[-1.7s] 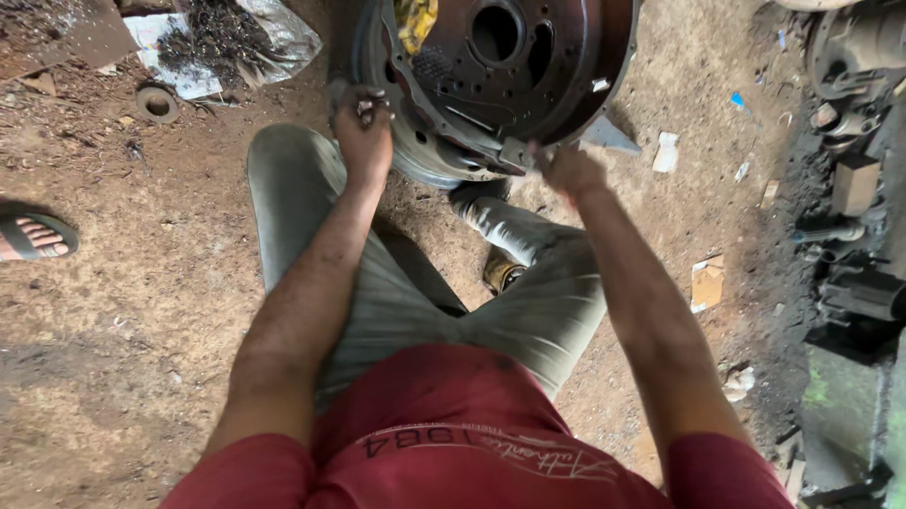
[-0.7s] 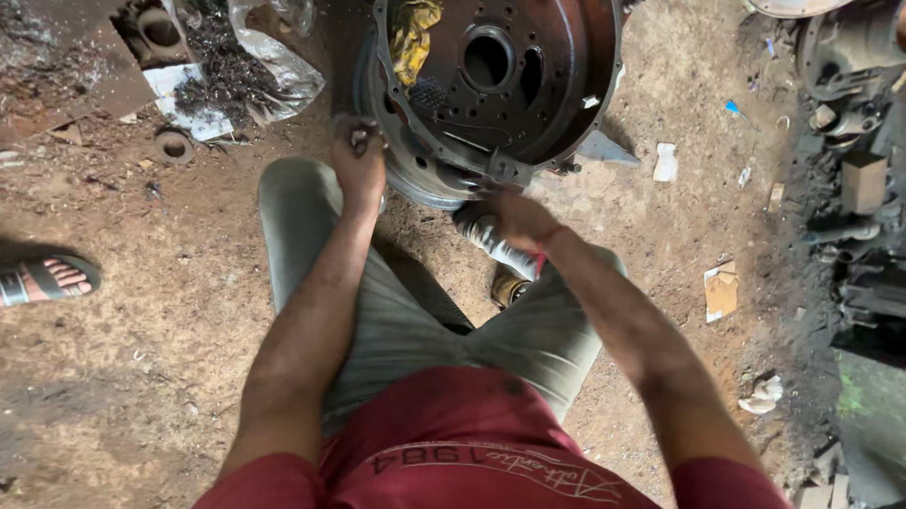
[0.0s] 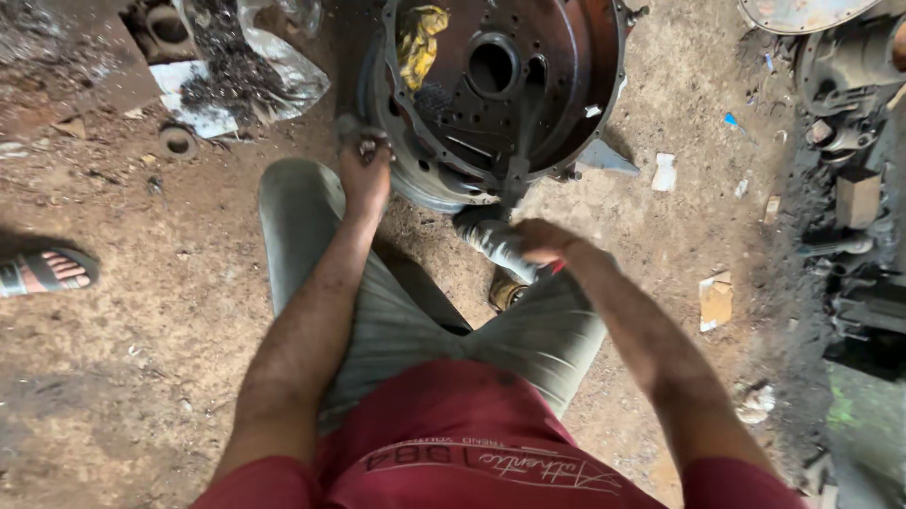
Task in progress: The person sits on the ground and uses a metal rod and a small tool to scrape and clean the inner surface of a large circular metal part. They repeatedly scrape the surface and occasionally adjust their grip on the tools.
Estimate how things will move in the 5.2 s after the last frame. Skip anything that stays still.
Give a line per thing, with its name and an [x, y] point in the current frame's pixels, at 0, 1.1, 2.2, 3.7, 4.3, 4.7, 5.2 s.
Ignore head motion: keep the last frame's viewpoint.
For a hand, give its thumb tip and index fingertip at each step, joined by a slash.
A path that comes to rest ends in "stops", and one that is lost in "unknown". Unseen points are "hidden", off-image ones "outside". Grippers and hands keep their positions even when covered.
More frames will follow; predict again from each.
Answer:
metal tap wrench with rod handles: [515, 181] [499, 173] [500, 187] [498, 183] [495, 193] [492, 189] [464, 202]
left hand: [386, 147]/[381, 136] [394, 154]/[390, 144] [376, 151]/[376, 143] [447, 227]/[464, 243] [523, 157]/[516, 153] [431, 179]/[426, 194] [498, 161]/[495, 163]
right hand: [528, 243]/[512, 226] [496, 195]/[473, 184] [503, 151]/[511, 150] [524, 176]/[525, 168] [422, 224]/[418, 225] [544, 228]/[555, 232] [407, 265]/[400, 254]

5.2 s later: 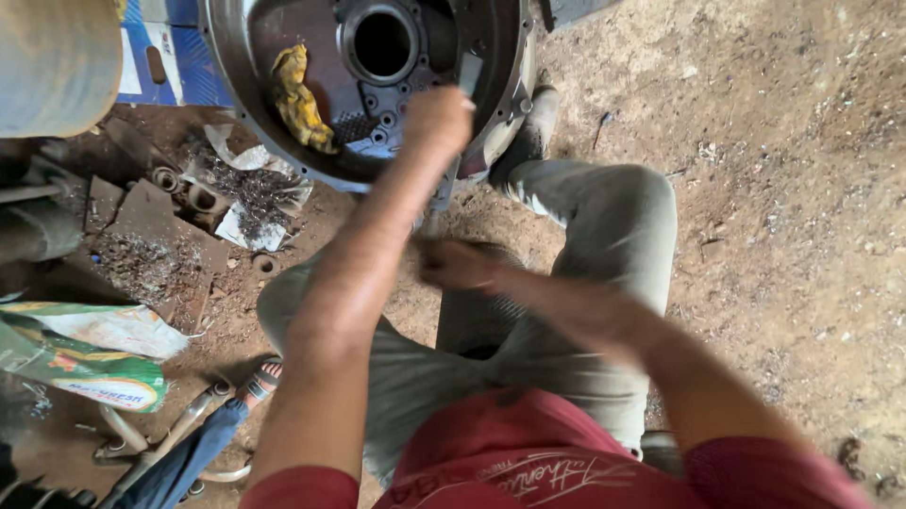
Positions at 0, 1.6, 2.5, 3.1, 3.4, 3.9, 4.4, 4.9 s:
metal tap wrench with rod handles: [444, 184] [443, 174] [460, 180] [445, 185] [448, 183] [477, 193] [469, 187] [465, 184]
left hand: [455, 116]/[457, 118] [404, 112]/[411, 102] [380, 148]/[381, 147] [408, 199]/[408, 199] [370, 201]/[384, 211] [547, 174]/[547, 169] [379, 199]/[396, 211] [560, 130]/[561, 140]
right hand: [420, 280]/[418, 267] [485, 253]/[487, 255] [554, 224]/[562, 217] [499, 177]/[512, 185] [560, 159]/[556, 158] [371, 227]/[377, 239] [572, 171]/[562, 176] [387, 264]/[395, 278]

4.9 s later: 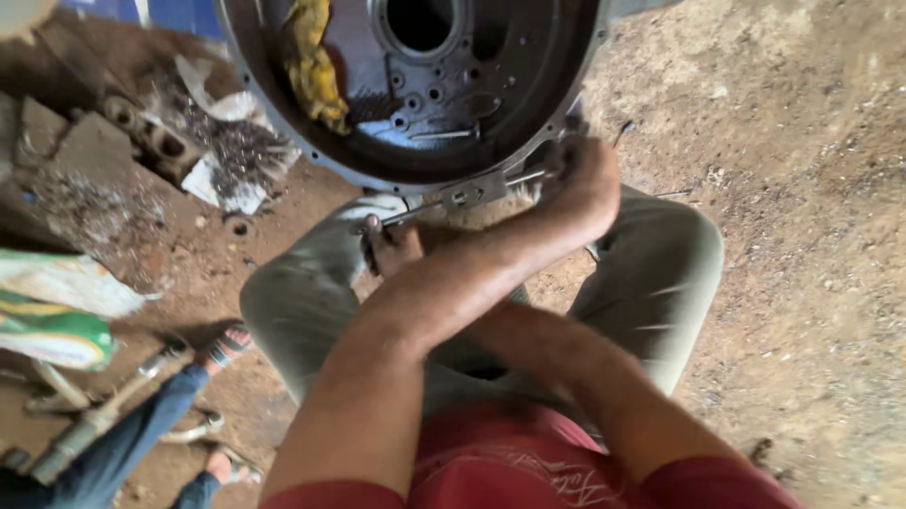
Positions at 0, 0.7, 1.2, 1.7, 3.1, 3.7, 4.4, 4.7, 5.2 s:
metal tap wrench with rod handles: [474, 192] [473, 187] [468, 197] [466, 165] [485, 217] [465, 192] [470, 206] stops
left hand: [587, 151]/[586, 162] [384, 213]/[401, 217] [452, 123]/[458, 119] [445, 168]/[443, 154] [477, 123]/[479, 129] [443, 227]/[445, 264] [454, 237]/[449, 269] [455, 232]/[456, 261] [441, 233]/[437, 255]
right hand: [381, 266]/[387, 279] [589, 162]/[580, 165] [476, 285]/[474, 283] [500, 206]/[495, 202] [474, 307]/[480, 311] [507, 139]/[488, 121] [515, 153]/[495, 137] [515, 157]/[495, 138] [521, 168]/[512, 153]

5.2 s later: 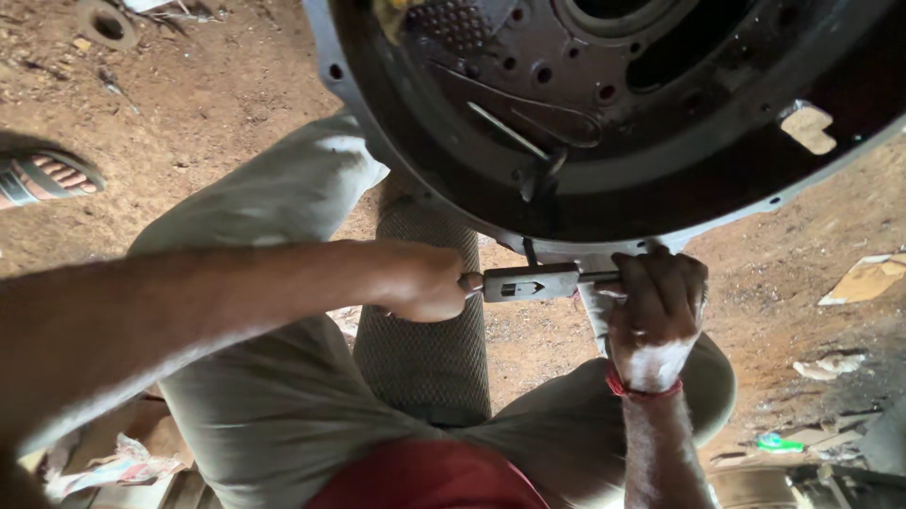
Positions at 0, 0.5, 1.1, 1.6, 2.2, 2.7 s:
metal tap wrench with rod handles: [531, 283] [531, 267] [509, 256] [505, 251] [497, 234] [499, 250]
left hand: [464, 289]/[438, 303] [460, 248]/[430, 248] [241, 135]/[282, 166] [413, 189]/[393, 186] [426, 257]/[396, 254] [449, 295]/[432, 311]
right hand: [623, 284]/[625, 253] [632, 288]/[652, 264] [620, 275]/[666, 279] [623, 285]/[641, 278] [608, 189]/[626, 207] [582, 161]/[608, 158]

